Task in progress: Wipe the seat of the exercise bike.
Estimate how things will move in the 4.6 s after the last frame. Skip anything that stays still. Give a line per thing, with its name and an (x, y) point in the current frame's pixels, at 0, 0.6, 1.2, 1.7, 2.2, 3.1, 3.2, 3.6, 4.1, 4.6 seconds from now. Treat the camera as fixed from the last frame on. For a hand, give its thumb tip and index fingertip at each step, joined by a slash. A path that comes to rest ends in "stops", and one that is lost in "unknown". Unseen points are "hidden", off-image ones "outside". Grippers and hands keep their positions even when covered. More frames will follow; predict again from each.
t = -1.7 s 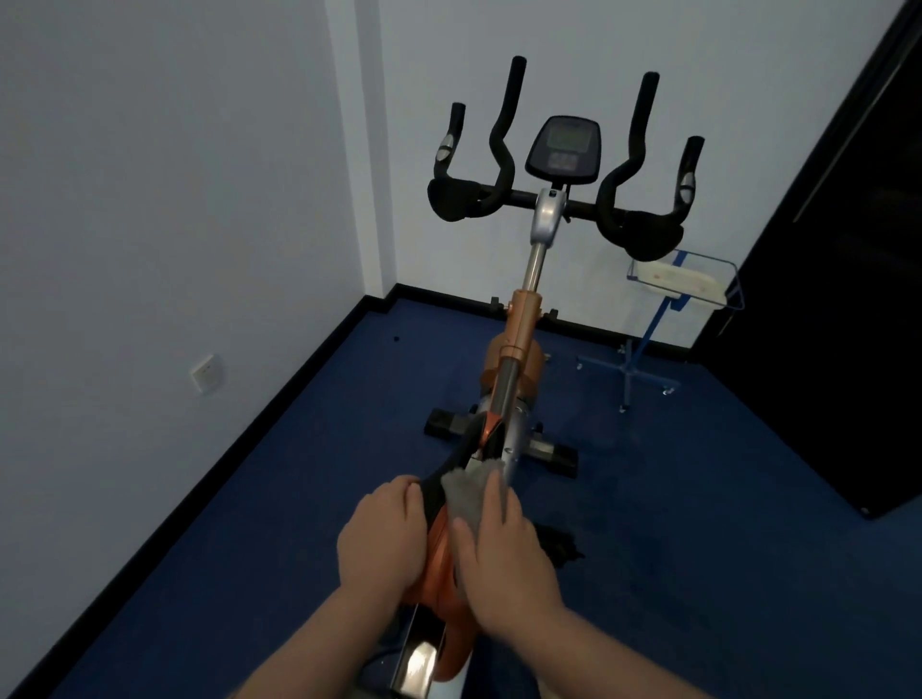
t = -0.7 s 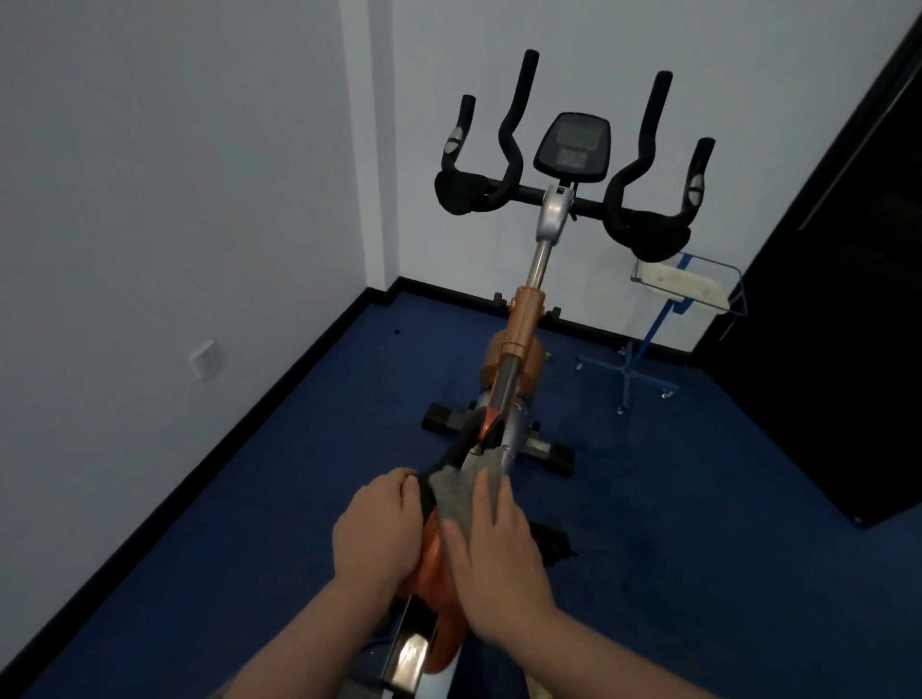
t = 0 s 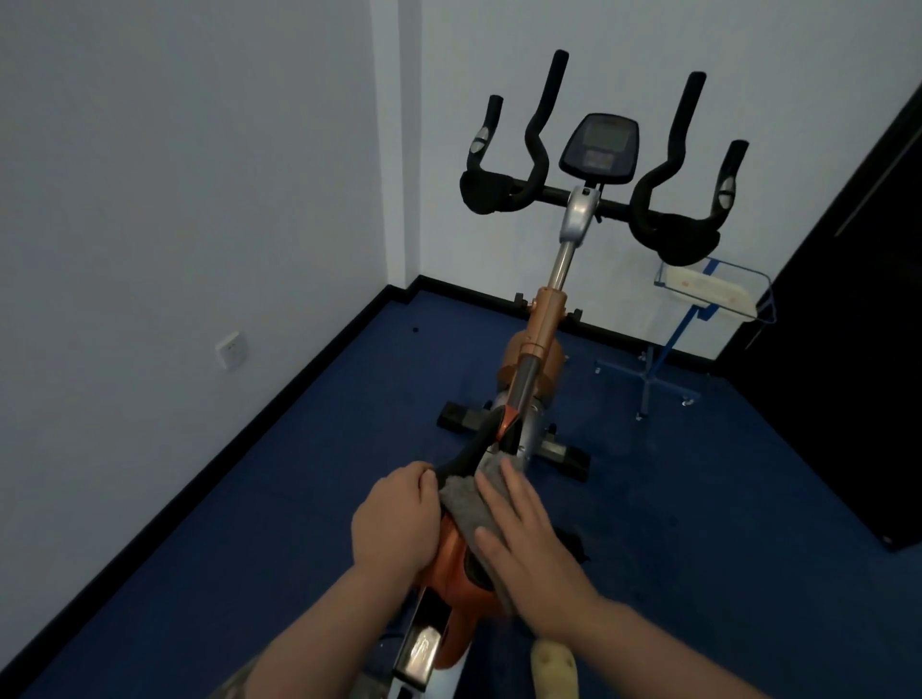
gray cleaning cloth: (477, 507) (478, 523) (488, 474) (484, 474) (478, 429) (472, 434) (461, 449) (437, 476) (374, 526) (398, 586)
left hand: (425, 464)/(439, 468) (426, 464)/(440, 469) (426, 464)/(439, 468) (424, 465)/(436, 464) (416, 466)/(426, 467) (410, 500)/(383, 484) (415, 499)/(382, 484) (462, 537)/(410, 532) (473, 549)/(398, 567) (526, 584)/(426, 572)
right hand: (472, 520)/(481, 462) (486, 515)/(512, 477) (487, 473)/(520, 459) (485, 465)/(515, 461) (477, 407)/(475, 413) (463, 409)/(481, 432) (457, 423)/(467, 438) (443, 466)/(426, 458) (373, 514)/(366, 512) (382, 582)/(366, 575)

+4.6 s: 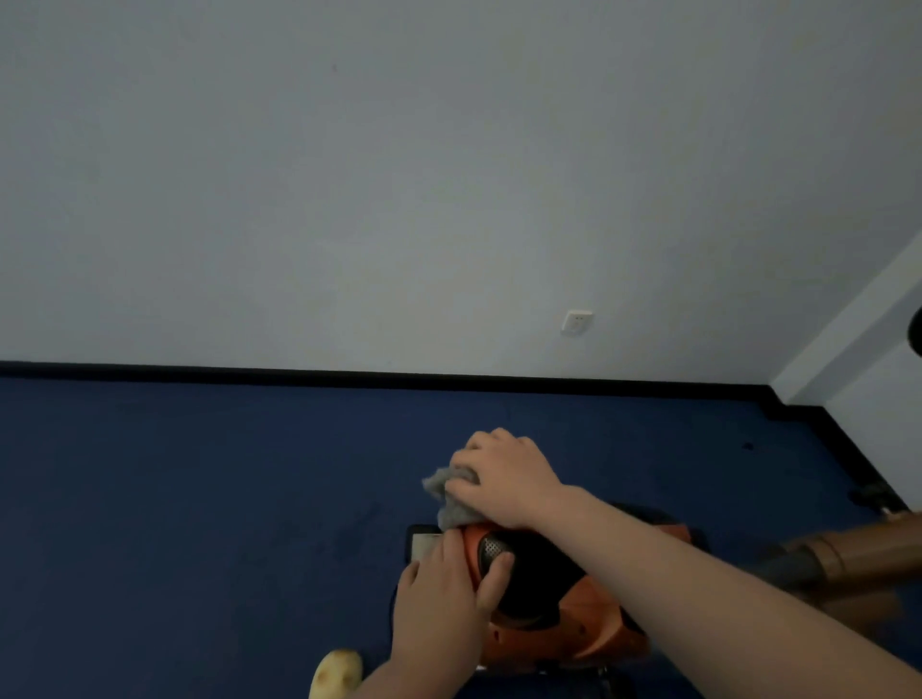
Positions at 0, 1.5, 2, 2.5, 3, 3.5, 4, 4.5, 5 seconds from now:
gray cleaning cloth: (455, 493) (537, 486) (575, 522) (565, 524) (528, 520) (520, 518) (520, 512) (553, 522) (524, 532)
left hand: (487, 572)/(478, 515) (481, 472)/(518, 448) (557, 477)/(572, 475) (558, 464)/(570, 474) stops
right hand: (449, 473)/(453, 467) (528, 494)/(566, 456) (559, 518)/(626, 536) (551, 524)/(614, 552) (507, 516)/(561, 506) (493, 516)/(550, 504) (501, 501)/(572, 513) (550, 508)/(611, 556) (515, 513)/(588, 556)

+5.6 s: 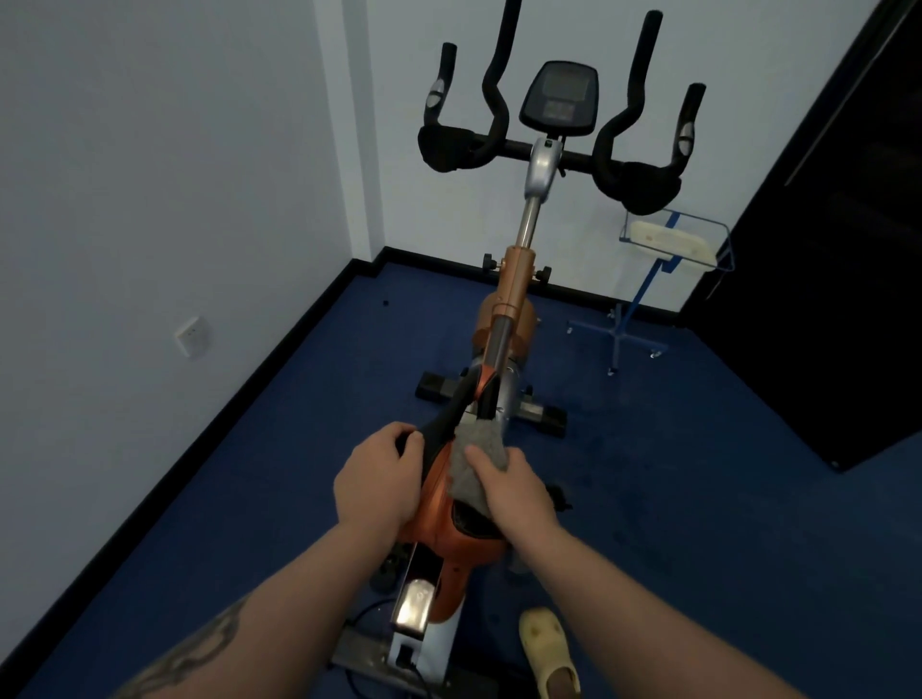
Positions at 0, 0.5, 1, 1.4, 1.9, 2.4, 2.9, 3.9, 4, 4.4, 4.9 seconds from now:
gray cleaning cloth: (477, 461) (483, 450) (460, 468) (455, 464) (463, 475) (470, 404) (441, 438) (417, 470) (410, 461) (369, 490) (380, 459)
left hand: (411, 427)/(419, 426) (411, 426)/(416, 424) (411, 429)/(419, 429) (410, 429)/(418, 428) (412, 429)/(417, 425) (414, 426)/(419, 426) (383, 431)/(392, 437) (469, 489)/(379, 515) (474, 491)/(376, 519) (474, 493)/(371, 534) (476, 496)/(376, 540)
right hand: (467, 443)/(484, 451) (486, 434)/(494, 453) (452, 464)/(491, 422) (443, 460)/(459, 418) (454, 474)/(508, 430) (464, 391)/(508, 376) (427, 412)/(433, 429) (407, 460)/(369, 446) (396, 446)/(377, 448) (350, 476)/(343, 493) (352, 459)/(369, 469)

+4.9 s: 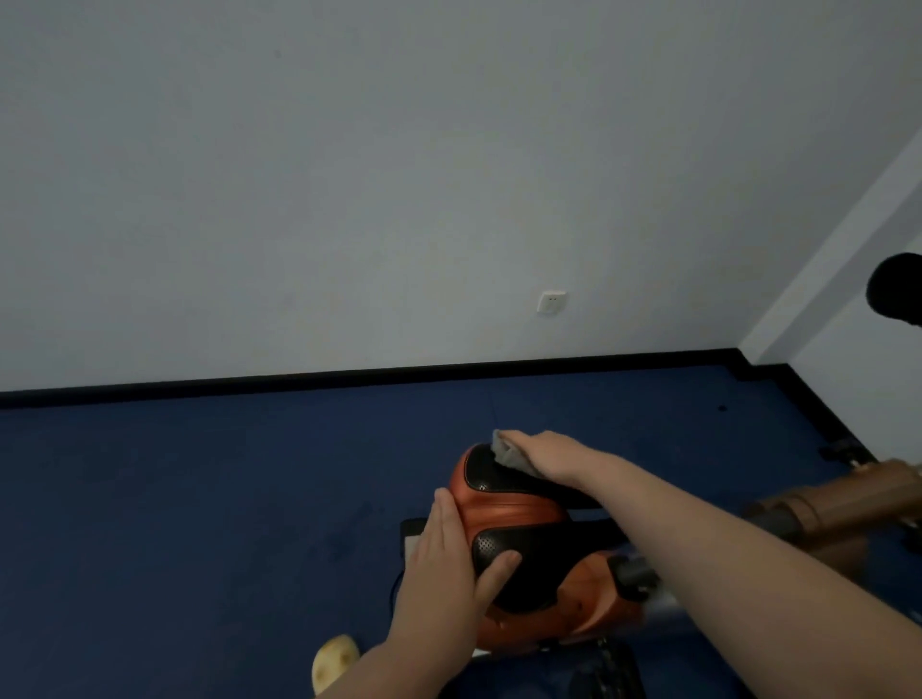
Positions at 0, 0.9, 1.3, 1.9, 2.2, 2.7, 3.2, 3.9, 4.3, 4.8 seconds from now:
gray cleaning cloth: (513, 455) (516, 479) (539, 480) (606, 487) (609, 491) (505, 534) (510, 523) (593, 519) (552, 517) (548, 512)
left hand: (515, 545)/(441, 476) (524, 563)/(472, 457) (524, 563)/(494, 436) (544, 460)/(560, 451) (541, 456)/(559, 453) (539, 456)/(555, 463) (537, 457)/(548, 468) (535, 458)/(556, 458) stops
right hand: (495, 429)/(506, 456) (520, 463)/(520, 449) (544, 475)/(556, 481) (601, 477)/(653, 474) (586, 480)/(654, 488) (475, 530)/(553, 530) (495, 510)/(567, 523) (586, 511)/(634, 549) (543, 506)/(617, 526) (541, 499)/(603, 506)

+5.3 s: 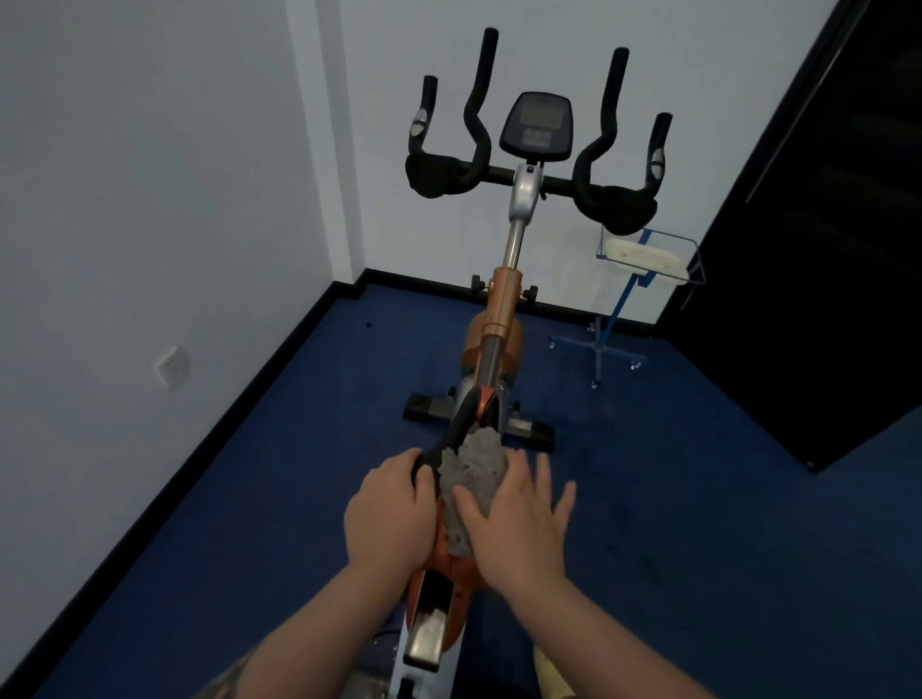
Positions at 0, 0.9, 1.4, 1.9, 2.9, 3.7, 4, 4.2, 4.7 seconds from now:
gray cleaning cloth: (473, 483) (464, 470) (464, 473) (473, 487) (472, 475) (440, 457) (459, 414) (453, 444) (408, 479)
left hand: (422, 461)/(419, 443) (420, 459)/(419, 442) (420, 460)/(423, 451) (421, 461)/(420, 443) (422, 461)/(421, 444) (405, 463)/(406, 454) (377, 477)/(376, 470) (374, 482)/(373, 478) (406, 509)/(356, 512)
right hand: (463, 481)/(514, 441) (477, 449)/(507, 441) (476, 461)/(497, 452) (487, 468)/(490, 474) (471, 453)/(488, 465) (429, 429)/(417, 447) (453, 375)/(462, 402) (445, 417)/(454, 430) (403, 446)/(399, 452)

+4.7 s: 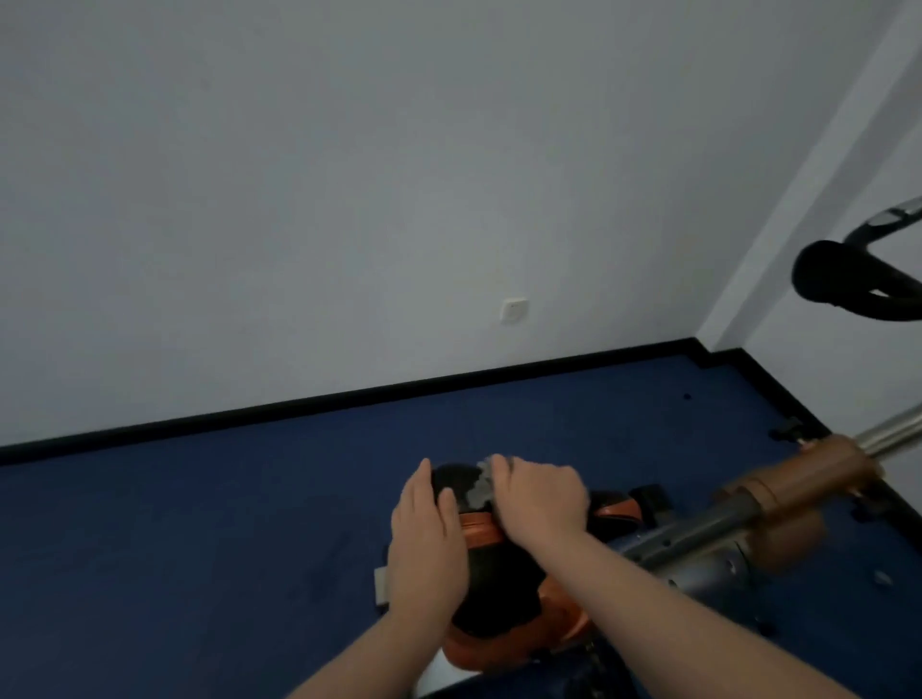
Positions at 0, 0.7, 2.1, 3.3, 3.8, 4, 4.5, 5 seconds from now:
gray cleaning cloth: (487, 484) (419, 503) (500, 495) (518, 492) (470, 518) (446, 547) (480, 511) (461, 508)
left hand: (443, 486)/(426, 452) (464, 569)/(420, 533) (460, 585)/(411, 508) (481, 449)/(500, 440) (487, 450)/(508, 449) (487, 452)/(508, 452) (485, 455)/(509, 460) (487, 456)/(505, 475)
right hand: (504, 458)/(507, 463) (397, 485)/(403, 480) (492, 458)/(493, 464) (486, 485)/(519, 452) (453, 520)/(482, 492) (444, 533)/(459, 540) (472, 502)/(493, 487) (430, 520)/(501, 500)

